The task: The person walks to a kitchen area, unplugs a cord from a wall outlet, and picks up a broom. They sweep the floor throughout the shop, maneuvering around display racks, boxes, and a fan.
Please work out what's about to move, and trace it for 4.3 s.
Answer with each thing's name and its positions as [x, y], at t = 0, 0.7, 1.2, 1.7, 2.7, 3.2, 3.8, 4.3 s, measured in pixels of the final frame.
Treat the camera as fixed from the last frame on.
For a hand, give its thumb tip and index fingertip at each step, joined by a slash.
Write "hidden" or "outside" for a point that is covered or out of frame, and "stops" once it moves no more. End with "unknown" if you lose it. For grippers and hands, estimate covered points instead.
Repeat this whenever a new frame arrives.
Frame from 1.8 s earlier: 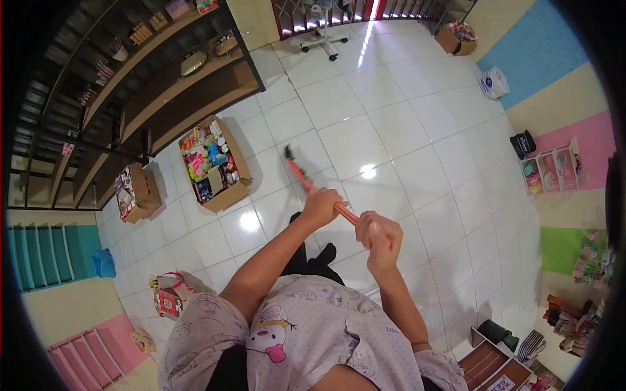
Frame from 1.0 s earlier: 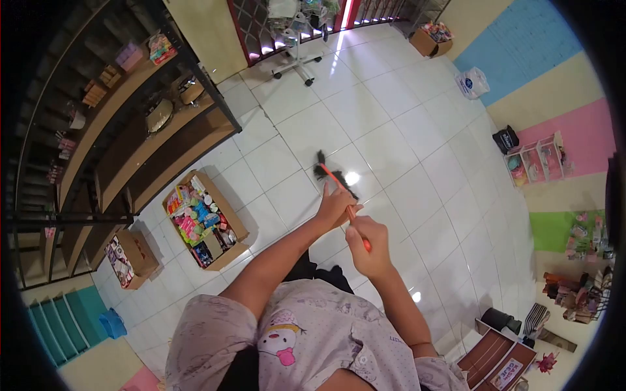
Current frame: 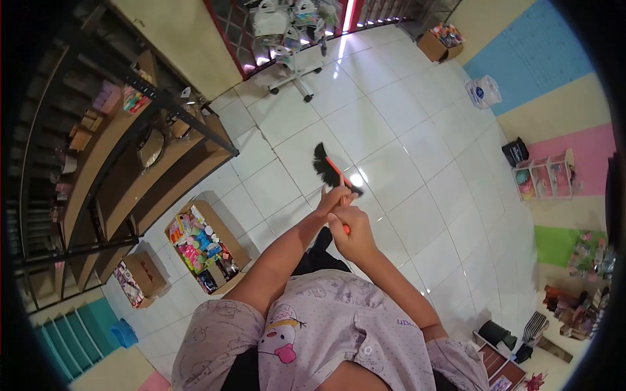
orange broom with black bristles: [341, 182] [252, 139] [358, 103] [397, 203] [448, 311] [463, 218] [492, 303] [497, 237]
left hand: [354, 201]/[348, 199] [291, 157]/[285, 161] [364, 146]/[359, 141] [377, 240]/[370, 231] [412, 325]/[413, 316] [435, 236]/[433, 230] [462, 319]/[461, 314] [471, 253]/[470, 243]
right hand: [332, 215]/[338, 224] [320, 108]/[314, 129] [352, 120]/[357, 138] [399, 218]/[390, 231] [460, 334]/[449, 338] [470, 267]/[466, 265] [509, 320]/[503, 318] [503, 281]/[499, 281]

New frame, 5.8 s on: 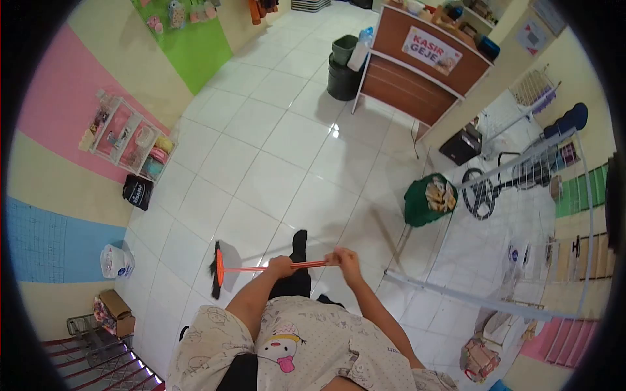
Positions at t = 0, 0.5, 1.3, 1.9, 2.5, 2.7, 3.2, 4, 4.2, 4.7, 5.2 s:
orange broom with black bristles: [261, 269] [323, 126] [220, 146] [311, 38] [276, 37] [286, 11] [258, 11] [235, 10] outside [207, 45] [212, 13]
left hand: [298, 268]/[288, 269] [357, 156]/[353, 157] [264, 151]/[259, 155] [333, 61]/[330, 61] [302, 51]/[299, 54] [315, 25]/[312, 28] [277, 20]/[274, 24] [256, 11]/[255, 13] [263, 3]/[260, 5] [225, 54]/[223, 58] [235, 5]/[233, 10]
right hand: [338, 247]/[332, 257] [348, 106]/[350, 124] [294, 93]/[296, 100] [331, 16]/[336, 21] [324, 5]/[323, 10] outside outside outside outside [224, 15]/[227, 19] outside

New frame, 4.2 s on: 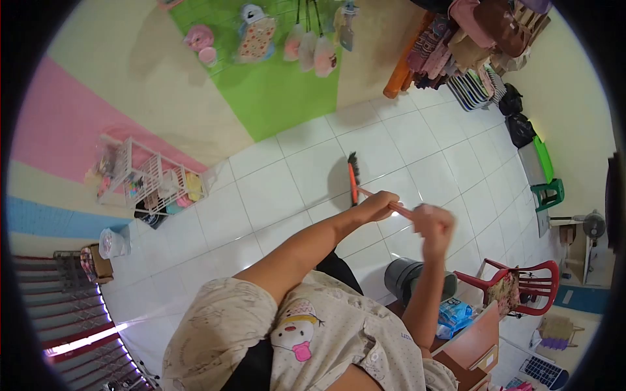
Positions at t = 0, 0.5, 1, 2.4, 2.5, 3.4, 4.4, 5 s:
orange broom with black bristles: [366, 194] [255, 204] [294, 137] [142, 261] [163, 269] [114, 277] [124, 316] [86, 313]
left hand: [397, 207]/[389, 210] [286, 211]/[281, 212] [353, 140]/[344, 144] [155, 233]/[157, 239] [170, 244]/[175, 250] [127, 263]/[131, 266] [128, 297]/[132, 299] [89, 299]/[92, 300]
right hand: [426, 211]/[424, 231] [312, 169]/[309, 189] [401, 68]/[397, 87] [104, 196]/[111, 202] [117, 215]/[122, 222] [105, 264]/[104, 257] [96, 302]/[96, 298] [71, 304]/[72, 300]

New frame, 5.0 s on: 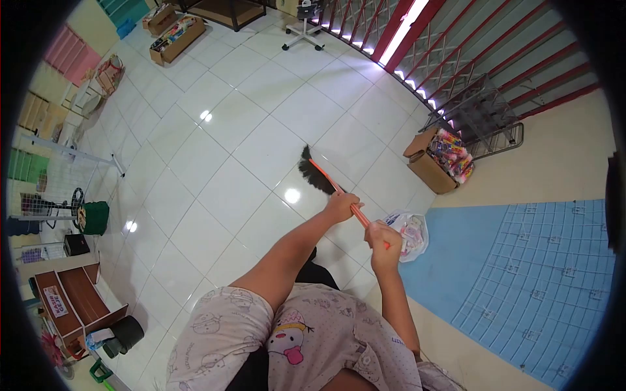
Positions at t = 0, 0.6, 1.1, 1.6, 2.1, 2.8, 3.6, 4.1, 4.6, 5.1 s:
orange broom with black bristles: [338, 190] [262, 192] [334, 83] [322, 32] [291, 44] outside outside [379, 7] [419, 16] [424, 31]
left hand: [362, 205]/[353, 208] [303, 198]/[296, 202] [360, 115]/[355, 118] [352, 73]/[344, 75] [306, 70]/[301, 74] [367, 25]/[360, 25] [384, 11]/[381, 12] [372, 34]/[369, 33] [415, 48]/[411, 46] [421, 58]/[417, 56]
right hand: [372, 226]/[372, 242] [353, 158]/[354, 182] [366, 67]/[367, 84] outside/[383, 18] [336, 30]/[339, 35] outside outside outside outside [442, 26]/[438, 29]

